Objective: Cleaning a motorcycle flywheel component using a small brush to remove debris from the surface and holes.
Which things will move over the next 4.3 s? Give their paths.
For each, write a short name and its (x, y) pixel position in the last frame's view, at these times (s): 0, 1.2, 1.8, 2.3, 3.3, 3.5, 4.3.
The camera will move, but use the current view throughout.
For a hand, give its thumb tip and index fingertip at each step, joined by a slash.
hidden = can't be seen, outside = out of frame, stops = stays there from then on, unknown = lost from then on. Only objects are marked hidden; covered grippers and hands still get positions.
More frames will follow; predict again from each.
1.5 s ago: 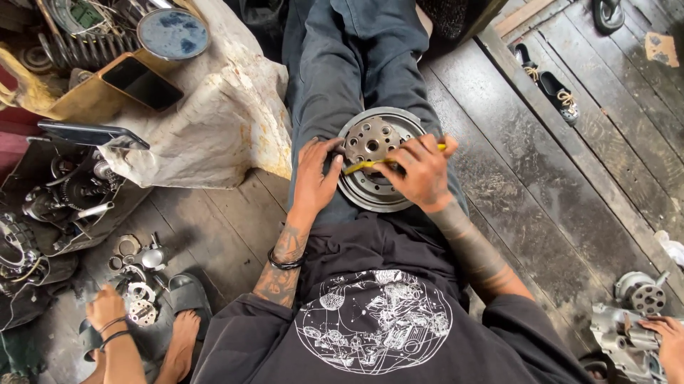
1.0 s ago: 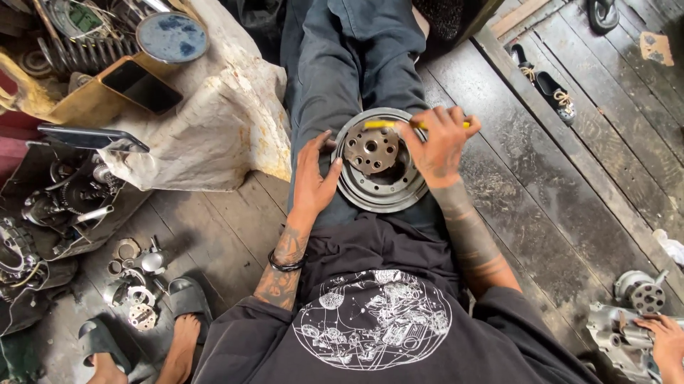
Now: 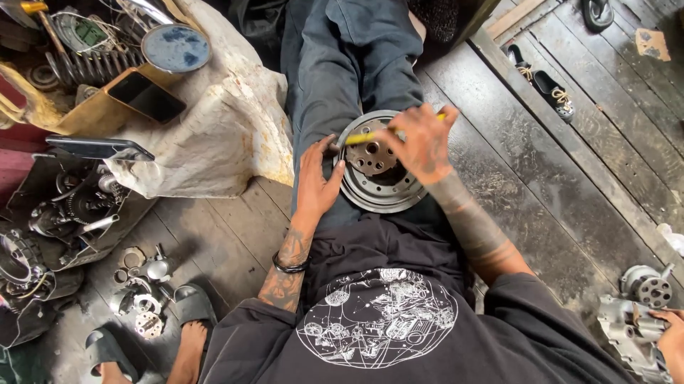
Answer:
small yellow-handled brush: (389, 131) (419, 126) (417, 149) (432, 136) (411, 158) (404, 165) (405, 150)
right hand: (376, 125)/(396, 127) (396, 134)/(417, 135) (399, 150)/(419, 151) (411, 139)/(428, 145) (404, 150)/(419, 152) (397, 158)/(413, 158) (386, 154)/(406, 154)

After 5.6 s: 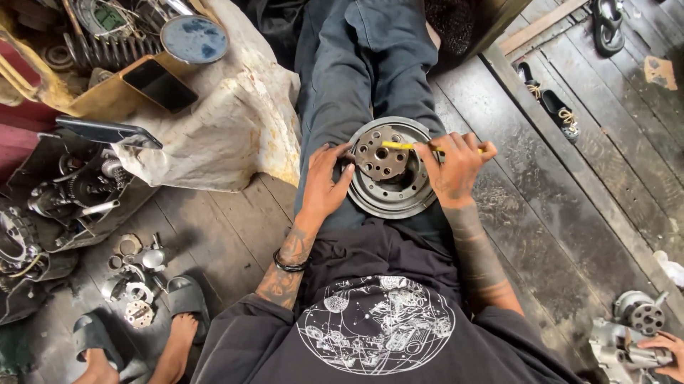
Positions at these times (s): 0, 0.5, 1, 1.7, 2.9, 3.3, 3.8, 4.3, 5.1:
small yellow-handled brush: (425, 148) (413, 155) (406, 164) (406, 149) (395, 160) (420, 130) (405, 144) (389, 147) (384, 147)
right hand: (405, 149)/(421, 155) (396, 153)/(414, 156) (394, 157)/(410, 161) (385, 151)/(406, 152) (382, 151)/(403, 152) (397, 134)/(416, 138) (391, 139)/(411, 143) (376, 137)/(398, 140) (370, 143)/(392, 138)

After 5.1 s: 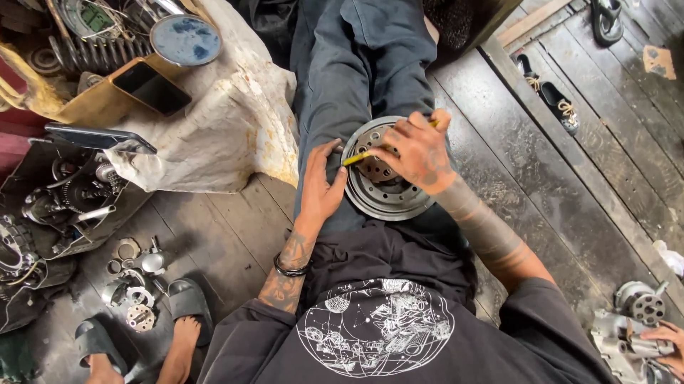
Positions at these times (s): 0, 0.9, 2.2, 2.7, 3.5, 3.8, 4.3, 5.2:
small yellow-handled brush: (385, 148) (399, 157) (431, 156) (417, 176) (425, 171) (416, 169) (432, 135) (431, 154)
left hand: (341, 166)/(339, 140) (342, 166)/(339, 141) (346, 165)/(343, 143) (345, 166)/(341, 143) (344, 166)/(342, 142) (345, 166)/(342, 143) (345, 166)/(341, 142) (391, 179)/(383, 152)
right hand: (370, 144)/(393, 139) (385, 153)/(406, 151) (413, 154)/(432, 159) (406, 167)/(425, 171) (408, 167)/(425, 169) (405, 163)/(421, 167) (413, 134)/(432, 142) (438, 146)/(443, 155)

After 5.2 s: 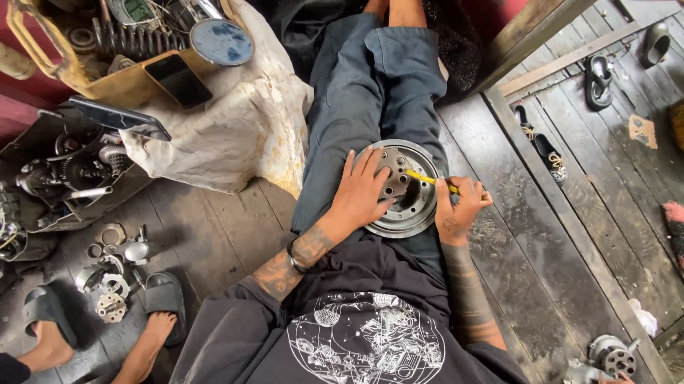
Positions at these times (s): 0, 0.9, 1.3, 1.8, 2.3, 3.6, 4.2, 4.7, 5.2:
small yellow-handled brush: (433, 181) (434, 182) (434, 183) (435, 183) (438, 183) (418, 186) (413, 191) (449, 183) (427, 221)
perforated steel hub with short shaft: (387, 173) (388, 173) (388, 174) (386, 174) (374, 168) (374, 167) (374, 165) (380, 172) (414, 196)
left hand: (392, 200)/(388, 174) (402, 202)/(385, 177) (401, 197)/(387, 177) (400, 195)/(385, 177) (385, 184)/(386, 168) (329, 148)/(386, 141) (343, 142)/(385, 145) (353, 156)/(387, 163) (408, 220)/(433, 199)
right hand: (440, 175)/(444, 184) (439, 175)/(442, 186) (437, 176)/(442, 187) (440, 177)/(444, 187) (444, 178)/(447, 187) (404, 186)/(415, 186) (407, 187)/(419, 189) (457, 184)/(451, 184) (405, 207)/(423, 195)

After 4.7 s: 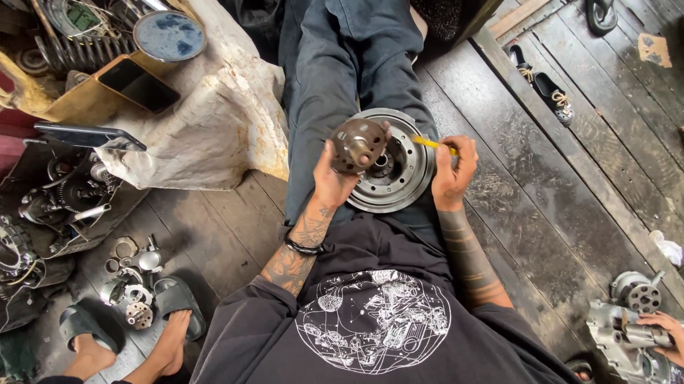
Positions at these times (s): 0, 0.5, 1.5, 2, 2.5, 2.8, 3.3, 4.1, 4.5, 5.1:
small yellow-handled brush: (435, 145) (417, 189) (427, 190) (404, 188) (401, 187) (398, 185) (396, 184) (425, 177) (435, 178) (438, 176)
perforated steel hub with short shaft: (358, 146) (397, 166) (410, 163) (394, 163) (394, 164) (393, 162) (391, 162) (386, 168) (390, 166) (381, 155)
left hand: (326, 134)/(364, 135) (391, 193)/(417, 166) (381, 160)/(381, 143) (348, 135)/(349, 128) (346, 135)/(348, 127) (343, 135)/(347, 128) (339, 133)/(346, 127) (384, 165)/(356, 128) (408, 179)/(366, 121) (396, 162)/(369, 125)
right hand: (442, 145)/(438, 146) (392, 178)/(410, 163) (407, 170)/(419, 157) (387, 170)/(400, 157) (385, 171)/(399, 156) (384, 169)/(399, 154) (383, 168)/(393, 153) (404, 181)/(427, 148) (415, 184)/(441, 147) (418, 172)/(442, 147)

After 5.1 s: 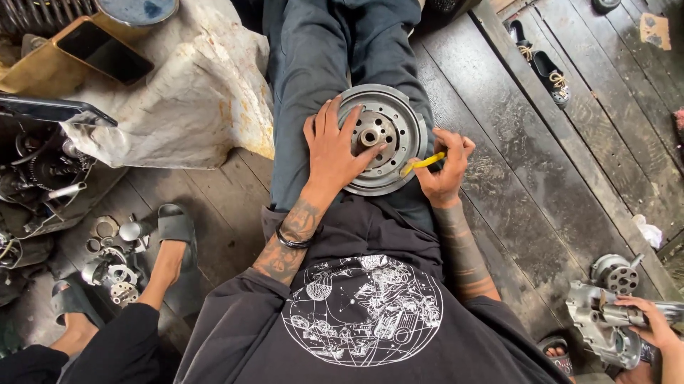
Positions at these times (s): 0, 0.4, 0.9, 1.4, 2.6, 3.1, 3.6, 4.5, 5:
small yellow-handled brush: (427, 161) (427, 162) (430, 159) (430, 157) (422, 156) (370, 169) (364, 165) (365, 158) (464, 134)
left hand: (385, 145)/(358, 105) (379, 148)/(370, 117) (380, 151)/(373, 132) (388, 143)/(379, 125) (340, 151)/(345, 122) (332, 142)/(339, 119) (343, 147)/(345, 120) (344, 148)/(346, 131) (343, 145)/(342, 140)
right hand: (408, 157)/(433, 131) (409, 156)/(433, 130) (409, 154)/(434, 131) (413, 152)/(436, 127) (406, 154)/(419, 142) (359, 150)/(365, 131) (358, 148)/(367, 129) (359, 146)/(372, 125) (448, 143)/(454, 131)

